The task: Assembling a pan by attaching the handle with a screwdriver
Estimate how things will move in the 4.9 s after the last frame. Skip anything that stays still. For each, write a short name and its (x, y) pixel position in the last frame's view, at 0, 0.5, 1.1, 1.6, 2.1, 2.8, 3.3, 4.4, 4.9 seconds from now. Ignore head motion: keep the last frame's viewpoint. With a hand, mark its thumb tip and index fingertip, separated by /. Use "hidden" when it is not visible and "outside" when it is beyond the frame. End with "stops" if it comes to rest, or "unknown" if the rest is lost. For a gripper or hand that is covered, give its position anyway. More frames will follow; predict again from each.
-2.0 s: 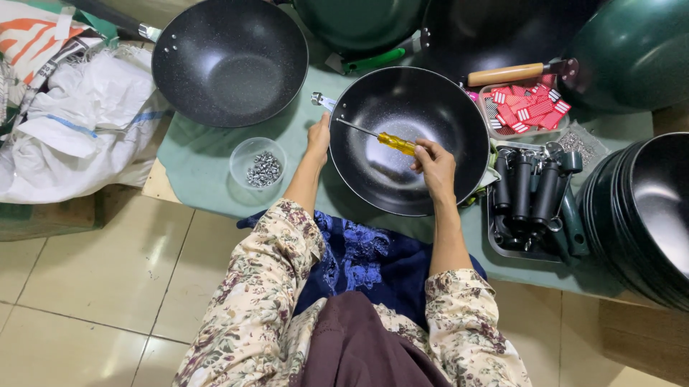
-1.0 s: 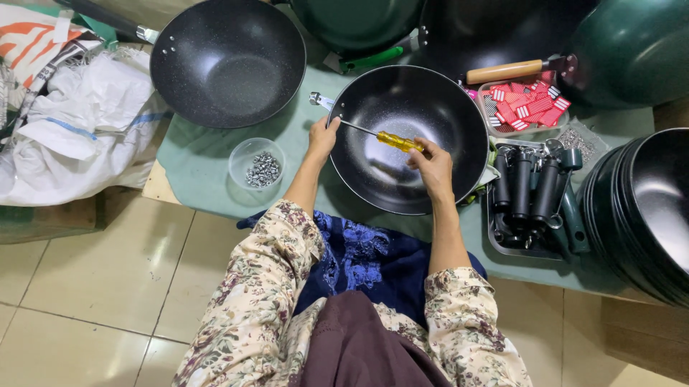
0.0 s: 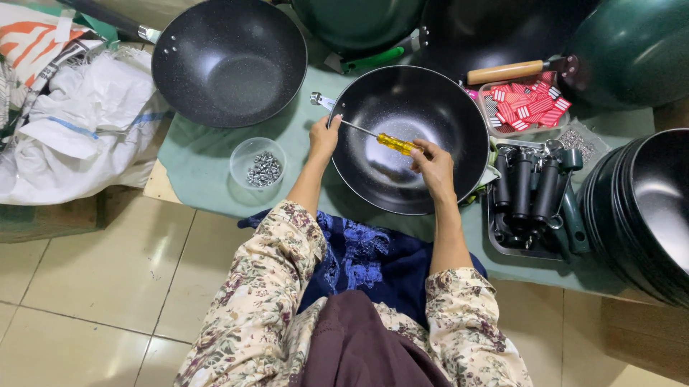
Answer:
right hand: (411, 150)/(414, 141) (407, 152)/(410, 143) (413, 147)/(414, 140) (413, 145)/(415, 138) (419, 149)/(419, 133) (418, 144)/(419, 135) (421, 138)/(422, 130) (413, 141)/(419, 129) (409, 142)/(413, 133)

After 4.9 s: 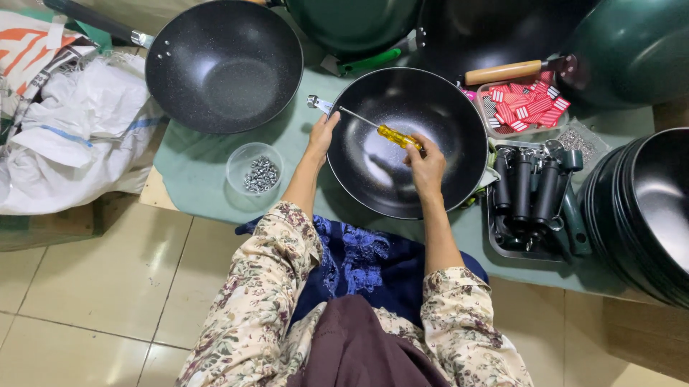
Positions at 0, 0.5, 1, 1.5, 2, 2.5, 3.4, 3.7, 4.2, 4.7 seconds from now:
yellow-handled screwdriver: (384, 130) (390, 145) (479, 179) (505, 222) (484, 200) stops
left hand: (338, 111)/(336, 110) (328, 116)/(318, 115) (453, 166)/(461, 156) (511, 228)/(502, 218) (492, 212)/(479, 203) (463, 206)/(464, 190) (364, 199)/(367, 197) (334, 175)/(341, 170) (332, 148)/(338, 136) (321, 136)/(327, 118)
right hand: (409, 144)/(414, 135) (419, 151)/(418, 146) (503, 207)/(500, 198) (514, 248)/(522, 242) (483, 231)/(489, 216) (492, 178)/(499, 167) (484, 149)/(489, 138) (475, 167)/(479, 149) (448, 203)/(472, 183) (449, 189)/(462, 168)

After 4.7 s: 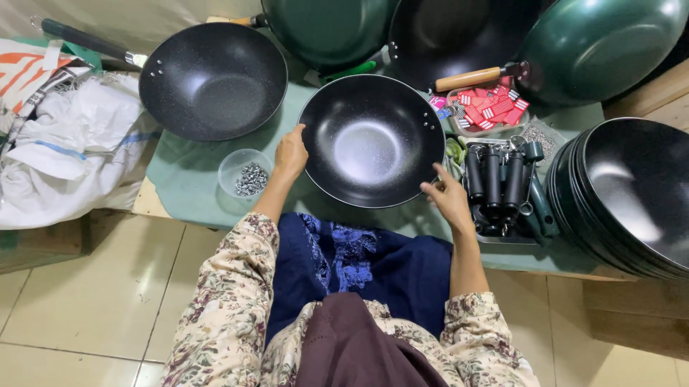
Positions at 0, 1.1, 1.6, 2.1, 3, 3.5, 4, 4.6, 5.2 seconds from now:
black wok with metal handle bracket: (371, 141) (364, 135) (361, 133) stops
black cylindrical pan handle: (493, 180) (493, 180) (493, 180) (493, 180) (496, 172) (504, 177) (489, 186) (483, 200) (479, 197)
left hand: (299, 144)/(304, 127) (391, 185)/(391, 170) (389, 198)/(402, 184) (390, 200)/(395, 189) (454, 169)/(457, 165) (440, 171)/(448, 157) (441, 171)/(446, 158) (436, 179)/(442, 163) (435, 179)/(441, 163)
right hand: (422, 186)/(433, 166) (404, 190)/(412, 178) (399, 189)/(399, 197) (425, 185)/(421, 184) (483, 199)/(493, 174) (489, 193)/(496, 174) (511, 200)/(515, 188) (512, 214)/(508, 203) (507, 215)/(507, 206)

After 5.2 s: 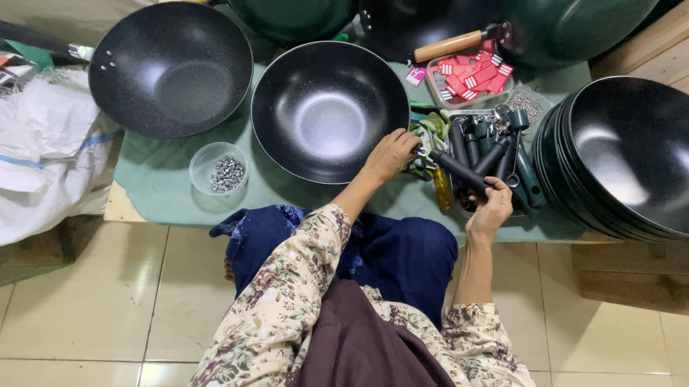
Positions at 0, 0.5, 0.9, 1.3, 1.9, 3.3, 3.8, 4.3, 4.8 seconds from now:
black cylindrical pan handle: (461, 172) (451, 167) (447, 161) (450, 160) (452, 159) (444, 163) (446, 166) (443, 165) (438, 166)
left hand: (415, 157)/(419, 139) (413, 156)/(419, 138) (411, 156)/(418, 139) (413, 157)/(420, 138) (417, 157)/(421, 141) (410, 159)/(420, 140) (413, 162)/(425, 142) (437, 154)/(433, 170) (430, 155)/(427, 166)
right hand: (489, 189)/(489, 180) (477, 187)/(476, 176) (474, 174)/(476, 165) (477, 170)/(489, 156) (479, 164)/(493, 148) (464, 173)/(470, 160) (462, 174)/(468, 161) (461, 174)/(469, 159) (513, 172)/(522, 163)

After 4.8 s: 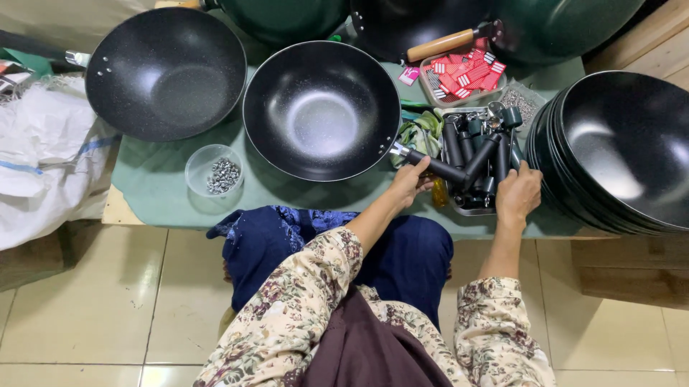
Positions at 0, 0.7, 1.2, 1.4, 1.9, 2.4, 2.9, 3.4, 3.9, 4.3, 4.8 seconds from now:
green handle end cap with ring bolt: (511, 117) (511, 117) (508, 113) (510, 113) (516, 124) (475, 131) (476, 132) (501, 126) (458, 147) (434, 133) (486, 115)
right hand: (513, 172)/(522, 163) (507, 165)/(510, 161) (510, 140)/(508, 140) (511, 141)/(509, 142) (519, 136)/(520, 136) (460, 158)/(482, 152) (487, 156)/(491, 143) (491, 141)/(483, 139) (478, 160)/(479, 154) (479, 162)/(474, 155) (507, 168)/(494, 163)

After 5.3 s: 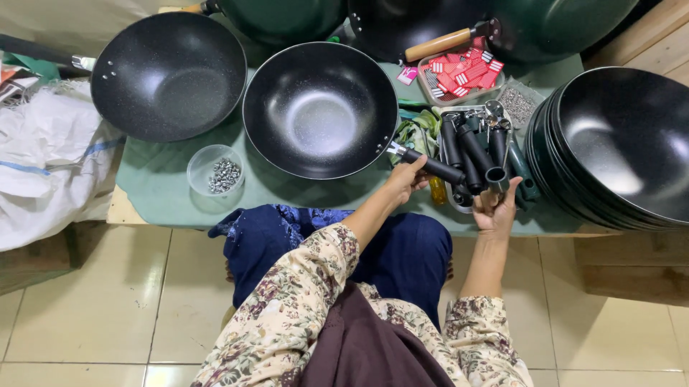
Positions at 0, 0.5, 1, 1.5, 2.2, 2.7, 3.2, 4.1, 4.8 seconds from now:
green handle end cap with ring bolt: (496, 178) (513, 221) (499, 205) (475, 183) (466, 181) stops
left hand: (428, 155)/(424, 167) (429, 156)/(427, 169) (427, 156)/(425, 168) (427, 157)/(425, 169) (449, 164)/(447, 179) stops
right hand: (524, 178)/(497, 196) (535, 213)/(527, 224) (522, 193)/(515, 207) (495, 172)/(494, 174) (490, 183)/(491, 169) (493, 190)/(502, 173) (471, 194)/(478, 174) (493, 189)/(495, 182) (487, 184)/(483, 188)

